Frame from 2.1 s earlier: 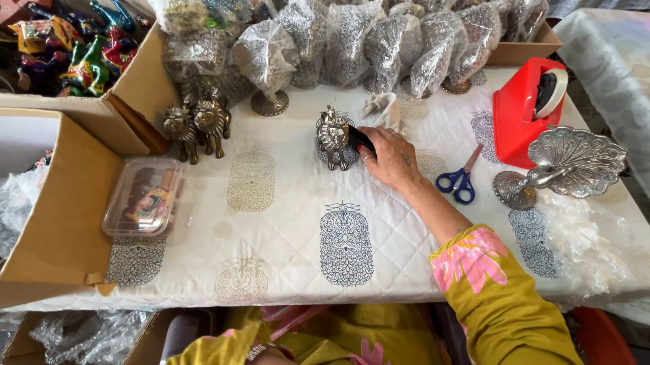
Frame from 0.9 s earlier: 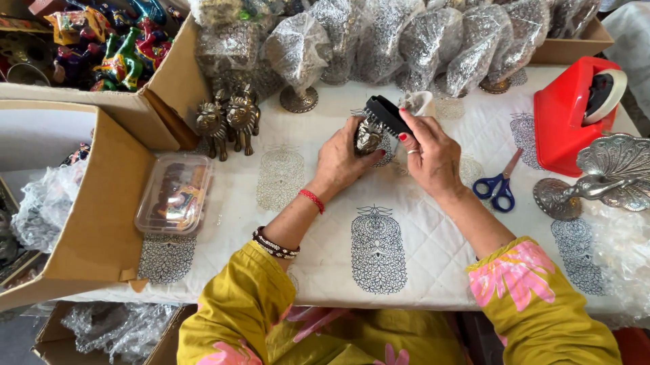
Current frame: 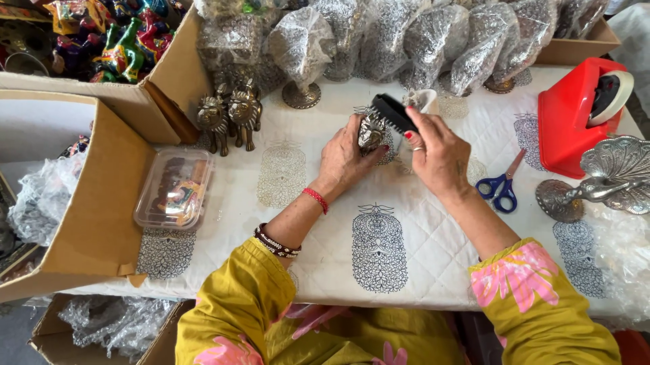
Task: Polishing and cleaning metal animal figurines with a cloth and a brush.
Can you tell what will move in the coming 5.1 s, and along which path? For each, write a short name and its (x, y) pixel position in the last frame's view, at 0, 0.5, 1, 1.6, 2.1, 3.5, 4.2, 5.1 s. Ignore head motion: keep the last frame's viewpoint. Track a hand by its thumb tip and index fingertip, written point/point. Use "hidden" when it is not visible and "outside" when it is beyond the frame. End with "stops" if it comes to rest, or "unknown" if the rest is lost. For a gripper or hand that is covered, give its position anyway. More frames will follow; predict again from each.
metal lion figurine: (371, 134) (371, 135) (373, 141) (377, 145) (372, 139) (365, 128) (382, 153) (373, 161)
black brush: (394, 116) (402, 117) (393, 121) (391, 124) (404, 122) (391, 127) (407, 115) (386, 149)
left hand: (386, 149)/(365, 120) (385, 150)/(366, 120) (380, 161)/(375, 124) (386, 160)/(378, 124) (387, 156)/(373, 127) (370, 152)/(345, 95) (392, 175)/(387, 120) (383, 180)/(368, 101)
right hand: (411, 132)/(409, 111) (411, 134)/(417, 109) (419, 135)/(410, 110) (415, 132)/(405, 109) (411, 133)/(412, 115) (416, 154)/(403, 122) (413, 133)/(414, 119) (393, 152)/(391, 137)

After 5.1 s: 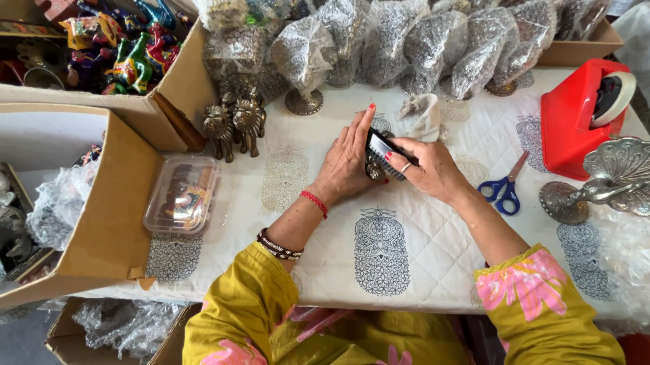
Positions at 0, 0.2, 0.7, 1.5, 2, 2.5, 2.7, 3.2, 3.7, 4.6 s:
black brush: (388, 152) (405, 138) (390, 156) (395, 157) (407, 137) (403, 139) (400, 147) (409, 134) stops
left hand: (386, 183)/(369, 106) (387, 184)/(370, 105) (386, 184)/(372, 107) (387, 183)/(376, 108) (386, 184)/(379, 110) stops
right hand: (394, 155)/(392, 140) (398, 153)/(403, 138) (395, 159)/(393, 142) (393, 161)/(392, 148) (401, 153)/(409, 137) (403, 151)/(408, 133) (394, 158)/(394, 141) (403, 150)/(406, 132) (407, 151)/(413, 131) (406, 152)/(413, 133)

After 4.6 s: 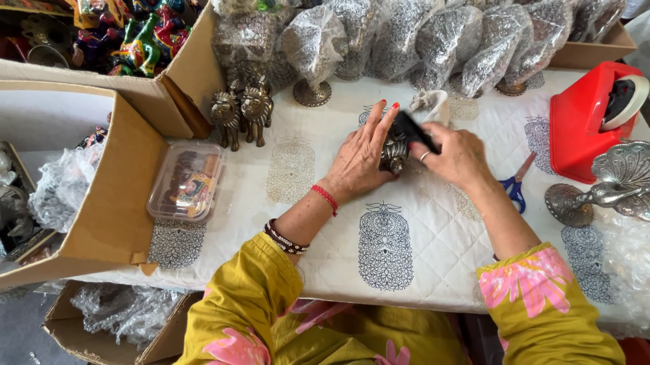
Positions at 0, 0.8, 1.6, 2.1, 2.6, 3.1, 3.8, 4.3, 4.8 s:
metal lion figurine: (394, 152) (395, 151) (391, 151) (411, 146) (383, 139) (389, 134) (394, 131) (398, 132) (398, 139)
black brush: (416, 133) (422, 130) (420, 128) (434, 114) (403, 132) (406, 128) (464, 104) (463, 110) (464, 113)
left hand: (395, 179)/(393, 105) (394, 179)/(396, 105) (363, 154)/(380, 126) (398, 161)/(388, 149) (387, 150)/(376, 130) (385, 154)/(379, 131) (393, 155)/(376, 132) (393, 158)/(385, 126) (388, 159)/(372, 107)
right hand: (415, 150)/(422, 130) (418, 147)/(425, 129) (420, 143)/(431, 127) (434, 132)/(442, 124) (401, 145)/(414, 131) (402, 148)/(410, 115) (454, 119)/(474, 100) (458, 113)/(486, 89) (404, 148)/(417, 121)

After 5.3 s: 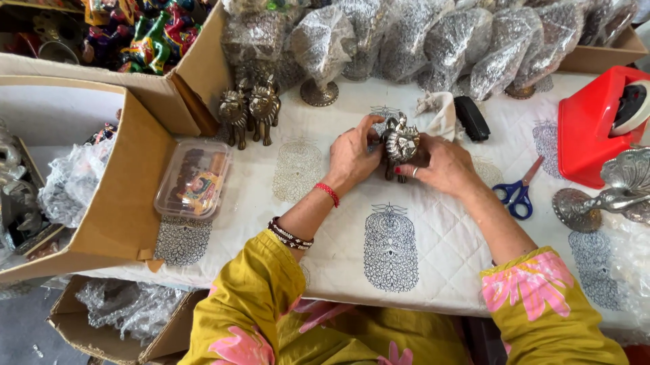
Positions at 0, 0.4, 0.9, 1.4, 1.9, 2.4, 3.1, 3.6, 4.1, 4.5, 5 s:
black brush: (471, 118) (471, 118) (474, 116) (469, 119) (480, 97) (419, 126) (423, 125) (422, 126) (435, 119) (438, 118) (450, 106)
left hand: (381, 148)/(380, 120) (412, 148)/(399, 113) (379, 158)/(405, 116) (380, 153)/(388, 119) (402, 158)/(398, 132) (408, 155)/(401, 139) (412, 157)/(397, 143) (411, 158)/(397, 141) (410, 159)/(397, 145) (413, 164)/(401, 137) (405, 156)/(394, 126)
right hand: (400, 171)/(415, 140) (434, 144)/(439, 124) (474, 132)/(482, 110) (467, 141)/(484, 114) (478, 111)/(497, 104) (415, 142)/(428, 120) (420, 138)/(431, 111) (420, 140)/(430, 114) (429, 132)/(440, 112) (434, 130)/(443, 116) (448, 119)/(455, 111)

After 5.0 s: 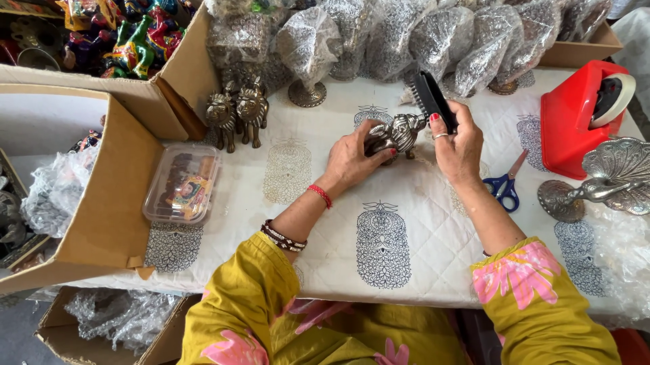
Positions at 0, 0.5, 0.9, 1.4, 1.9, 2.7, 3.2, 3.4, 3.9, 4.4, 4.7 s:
metal lion figurine: (397, 136) (394, 138) (377, 131) (361, 125) (364, 130) (372, 133) (373, 135) (373, 141) (373, 142) (377, 141) (379, 134)
black brush: (434, 102) (415, 110) (403, 123) (392, 140) (391, 141) (380, 144) (378, 150) (397, 129) (397, 132) (402, 126) (381, 148)
left hand: (392, 153)/(379, 124) (393, 158)/(379, 138) (371, 122)/(373, 133) (349, 106)/(364, 128) (346, 107)/(362, 127) (352, 116)/(354, 130) (351, 117)/(354, 132) (354, 116)/(357, 122) stops
right hand: (433, 116)/(439, 108) (431, 120)/(422, 117) (412, 131)/(414, 117) (401, 142)/(398, 124) (398, 152)/(390, 131) (394, 154)/(393, 132) (391, 157)/(394, 137) (399, 145)/(405, 129) (401, 149)/(406, 135) (403, 142)/(410, 130) (391, 153)/(398, 138)

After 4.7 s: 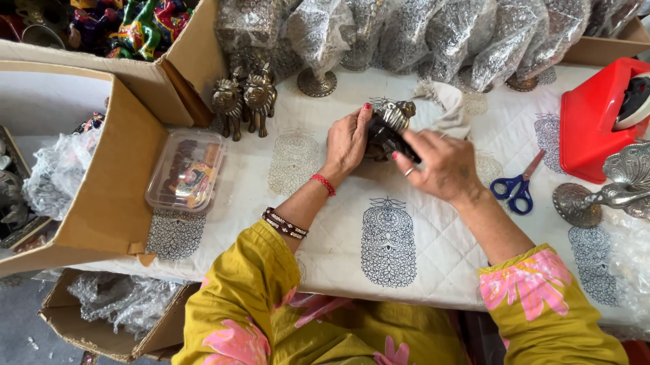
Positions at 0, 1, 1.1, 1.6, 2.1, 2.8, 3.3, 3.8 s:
metal lion figurine: (390, 125) (393, 138) (390, 149) (404, 149) (393, 160) (403, 145) stops
black brush: (393, 139) (421, 128) (414, 138) (435, 135) (415, 147) (450, 110) (478, 110) (478, 110)
white polishing cloth: (445, 106) (445, 106) (445, 106) (445, 106) (445, 106) (445, 106) (437, 94) (450, 89)
left hand: (369, 106)/(370, 113) (391, 120)/(385, 107) (388, 117)/(382, 102) (395, 125)/(390, 132) (393, 130)/(389, 133) (392, 124)/(389, 133) (419, 150)/(412, 112) (422, 156)/(412, 115)
right hand: (402, 145)/(410, 129) (432, 137)/(422, 130) (425, 148)/(415, 139) (440, 134)/(429, 134) (412, 156)/(435, 154) (440, 118)/(458, 99) (426, 130)/(425, 118) (453, 138)/(451, 120)

